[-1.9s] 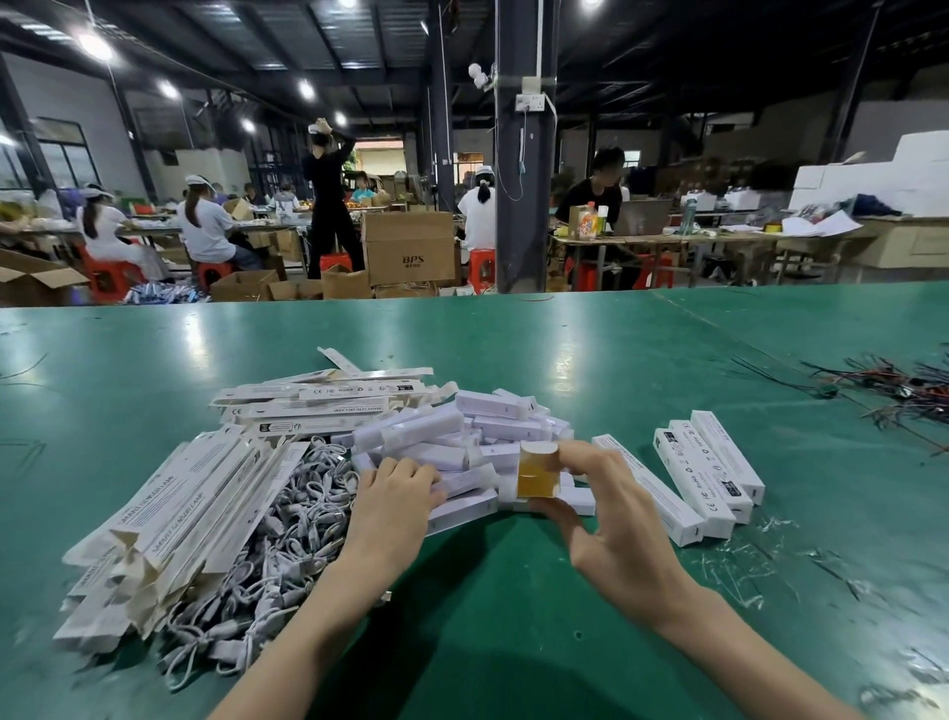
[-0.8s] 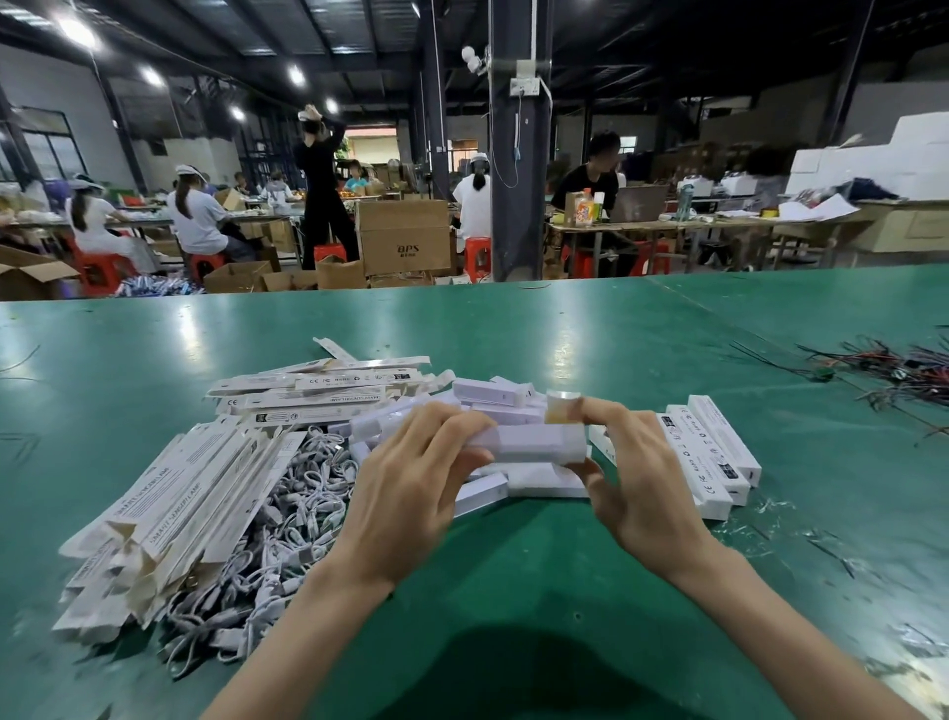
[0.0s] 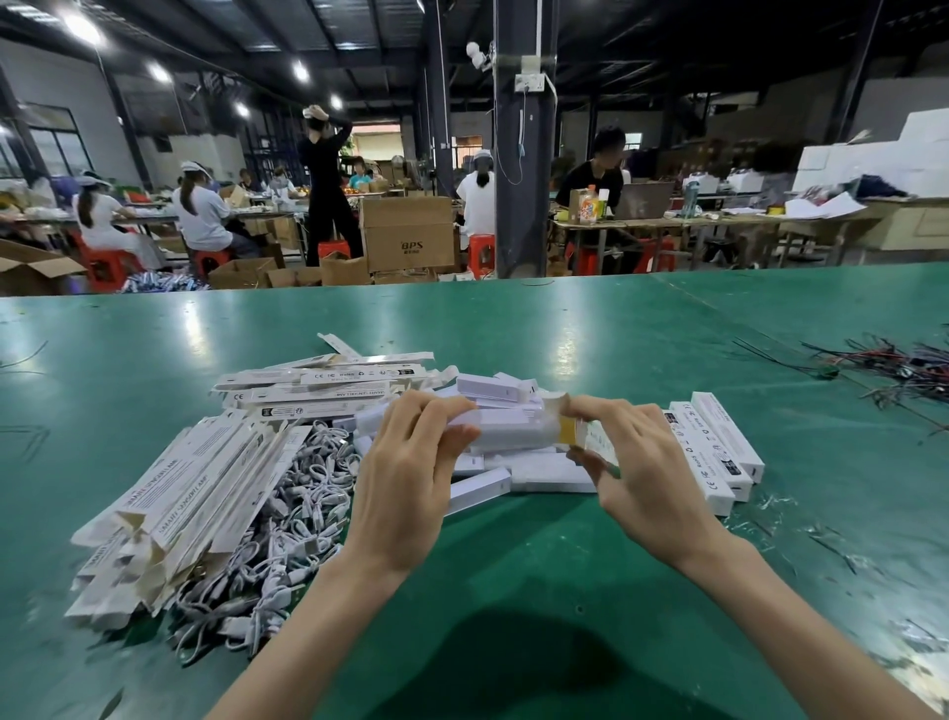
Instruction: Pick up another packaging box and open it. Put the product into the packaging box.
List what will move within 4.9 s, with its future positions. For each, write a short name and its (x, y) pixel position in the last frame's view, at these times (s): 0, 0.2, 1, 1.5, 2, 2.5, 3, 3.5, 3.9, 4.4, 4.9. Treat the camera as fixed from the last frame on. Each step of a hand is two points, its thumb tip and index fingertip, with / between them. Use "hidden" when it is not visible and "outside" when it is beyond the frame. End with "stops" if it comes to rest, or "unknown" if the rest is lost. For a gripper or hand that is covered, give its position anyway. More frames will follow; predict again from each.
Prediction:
long white packaging box: (587, 435) (587, 435) (570, 454) (554, 454) (531, 444) (529, 445) (515, 465) (521, 458) (519, 460) (516, 462) (516, 481)
coiled white USB cable: hidden hidden hidden hidden hidden hidden (344, 450) (412, 430) (356, 476) (390, 434) (485, 457)
left hand: (467, 418)/(467, 402) (473, 428)/(472, 402) (484, 432)/(492, 401) (498, 435)/(496, 399) (543, 470)/(530, 428) (335, 478)/(317, 466) (353, 445)/(341, 441) (413, 431)/(393, 400) (378, 488)/(364, 466) (374, 414)/(390, 411) (475, 448)/(485, 432)
right hand: (574, 457)/(560, 405) (577, 460)/(562, 413) (556, 472)/(542, 431) (534, 469)/(543, 425) (535, 474)/(535, 419) (531, 478)/(538, 426) (519, 493)/(528, 437) (519, 495)/(526, 442) (521, 497)/(526, 444) (519, 495)/(522, 445) (513, 489)/(515, 444)

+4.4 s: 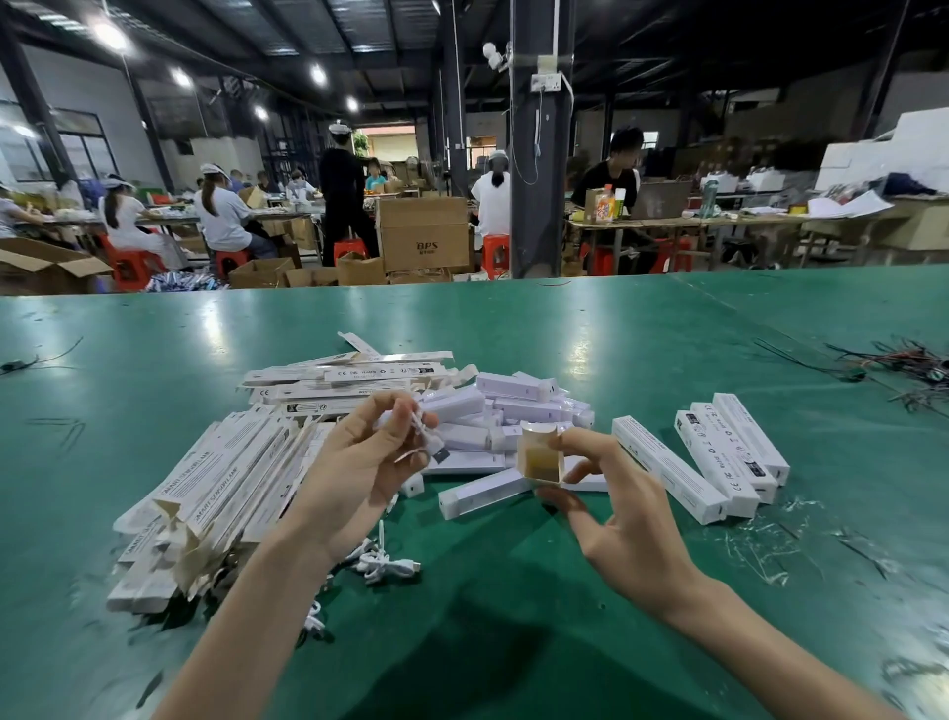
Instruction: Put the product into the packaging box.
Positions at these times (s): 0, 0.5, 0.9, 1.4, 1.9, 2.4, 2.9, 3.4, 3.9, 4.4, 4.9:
long white packaging box: (541, 459) (542, 477) (536, 472) (533, 471) (531, 473) (543, 491) (552, 511) (559, 501) (554, 507) stops
coiled white USB cable: (418, 429) (514, 453) (507, 451) hidden hidden hidden hidden hidden hidden hidden hidden
left hand: (403, 410)/(419, 407) (505, 444)/(513, 429) (526, 457)/(500, 431) (533, 471)/(513, 453) (523, 464)/(526, 454) (528, 438)/(532, 424) (543, 416)/(535, 435) (547, 397)/(561, 388) (545, 404)/(549, 402) (546, 424)/(556, 408) (536, 429)/(549, 408)
right hand: (543, 491)/(549, 442) (538, 485)/(541, 441) (534, 490)/(539, 444) (534, 495)/(535, 444) (536, 498)/(535, 450) (533, 469)/(547, 423) (550, 445)/(548, 422) (555, 436)/(557, 398) (542, 455)/(566, 415) (539, 453)/(554, 413) (516, 492)/(551, 415)

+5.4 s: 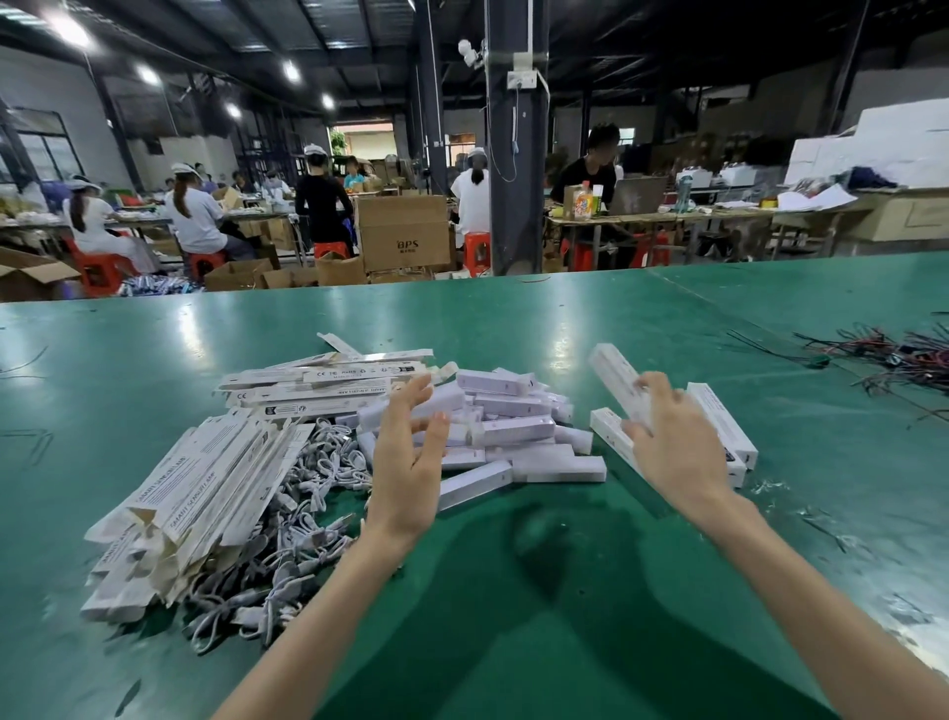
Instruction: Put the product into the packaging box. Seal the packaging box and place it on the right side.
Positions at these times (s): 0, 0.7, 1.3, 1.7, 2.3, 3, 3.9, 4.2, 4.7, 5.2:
long white packaging box: (630, 389) (687, 379) (691, 381) (714, 406) stops
long white packaging box: hidden hidden hidden hidden hidden (371, 365) (569, 422) (557, 444) (548, 465) (594, 430)
white light bar: (472, 485) (472, 485) (472, 485) (480, 481) (494, 509) (483, 512) (508, 510) stops
long white packaging box: (623, 441) (688, 449) stops
left hand: (442, 408)/(431, 374) (445, 429)/(448, 400) (466, 461)/(456, 419) (464, 479)/(461, 462) (429, 379)/(427, 392) (320, 364)/(327, 365) (507, 484)/(513, 434) (513, 498)/(521, 473) (532, 505)/(551, 465) (519, 500)/(514, 455)
right hand: (627, 420)/(639, 389) (702, 407)/(721, 375) (665, 379)/(717, 355) (525, 473)/(534, 429) (519, 506)/(516, 493) (509, 511)/(504, 500) (569, 436)/(548, 417) (570, 436)/(556, 426) (561, 445)/(546, 427) (593, 416)/(596, 359)

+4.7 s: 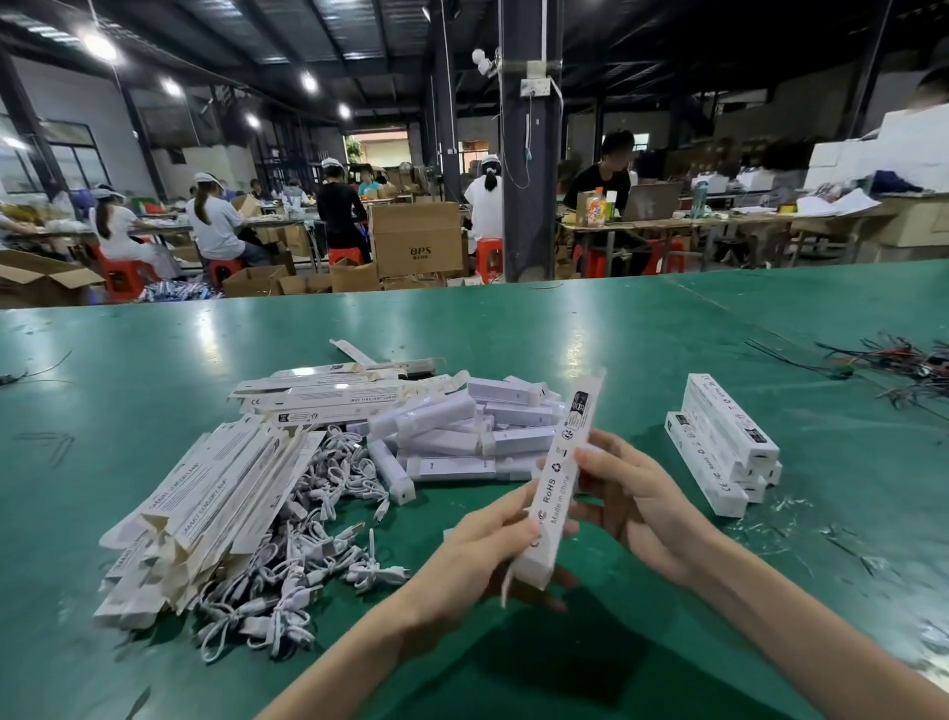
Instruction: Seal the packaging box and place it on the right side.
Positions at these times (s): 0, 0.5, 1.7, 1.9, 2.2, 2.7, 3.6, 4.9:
long white packaging box: (559, 480) (606, 445) (553, 490) (584, 540) (594, 560) (606, 577) (613, 570) (619, 577)
left hand: (542, 521)/(562, 479) (529, 514)/(525, 467) (502, 481)/(463, 409) (507, 487)/(484, 445) (522, 489)/(518, 467) (531, 486)/(500, 465) (518, 488)/(521, 473) (515, 483)/(521, 492)
right hand: (573, 459)/(558, 440) (606, 432)/(609, 372) (529, 507)/(519, 418) (534, 516)/(508, 428) (539, 517)/(517, 444) (544, 527)/(512, 465) (543, 523)/(529, 459) (535, 518)/(512, 462)

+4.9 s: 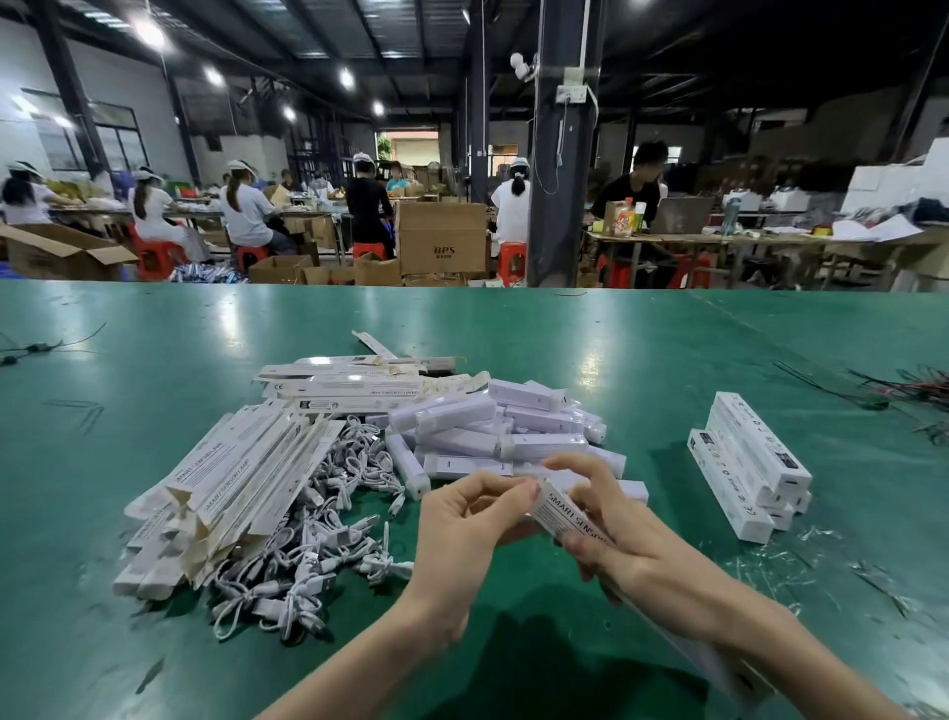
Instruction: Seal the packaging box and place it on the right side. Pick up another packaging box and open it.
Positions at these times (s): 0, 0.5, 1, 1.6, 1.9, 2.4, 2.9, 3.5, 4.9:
long white packaging box: (641, 591) (639, 566) (554, 447) (587, 483) (607, 467) (615, 473) (613, 470) (608, 493) (606, 512)
white light bar: (501, 507) (501, 507) (501, 507) (501, 507) (492, 509) (541, 445) (522, 449) (509, 476) hidden
left hand: (538, 487)/(544, 496) (554, 501)/(556, 488) (482, 477)/(487, 480) (561, 516)/(549, 469) (487, 506)/(485, 469) (502, 454)/(502, 421) (486, 458)/(495, 426) (511, 477)/(519, 428) (512, 502)/(524, 466)
right hand: (556, 524)/(538, 465) (557, 518)/(544, 458) (599, 465)/(618, 399) (563, 493)/(581, 467) (573, 483)/(603, 435) (579, 491)/(598, 425) (583, 485)/(600, 432) (563, 509)/(562, 460) (551, 521)/(555, 464)

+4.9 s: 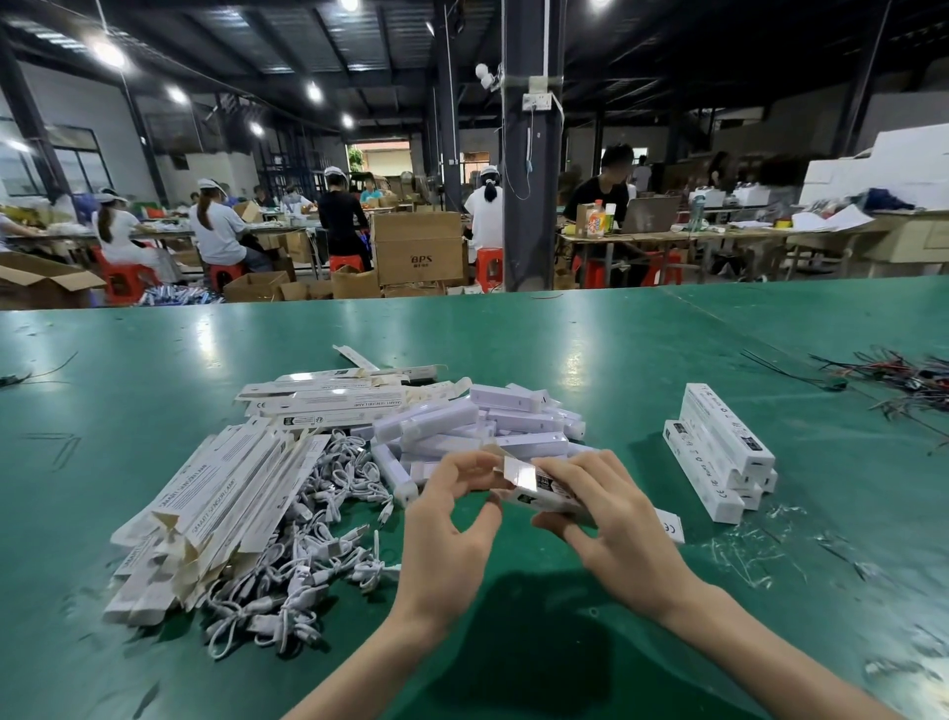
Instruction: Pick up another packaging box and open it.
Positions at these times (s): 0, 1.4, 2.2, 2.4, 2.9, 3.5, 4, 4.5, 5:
long white packaging box: (586, 505) (564, 482) (565, 477) (566, 476) (566, 478) (566, 487) (575, 479) (566, 481) (556, 524)
coiled white USB cable: hidden (396, 443) (512, 448) (525, 451) (527, 427) hidden hidden hidden hidden
left hand: (496, 502)/(504, 465) (405, 444)/(399, 436) (504, 467)/(531, 437) (519, 466)/(541, 442) (516, 437)/(522, 439) (517, 494)/(565, 435) (545, 465)/(568, 415) (538, 446)/(541, 427) (539, 436)/(524, 391)
right hand: (534, 517)/(535, 462) (535, 505)/(552, 457) (531, 502)/(548, 453) (530, 499)/(549, 453) (529, 501)/(549, 451) (527, 504)/(546, 454) (537, 495)/(551, 454) (537, 492)/(554, 420) (530, 493)/(546, 428)

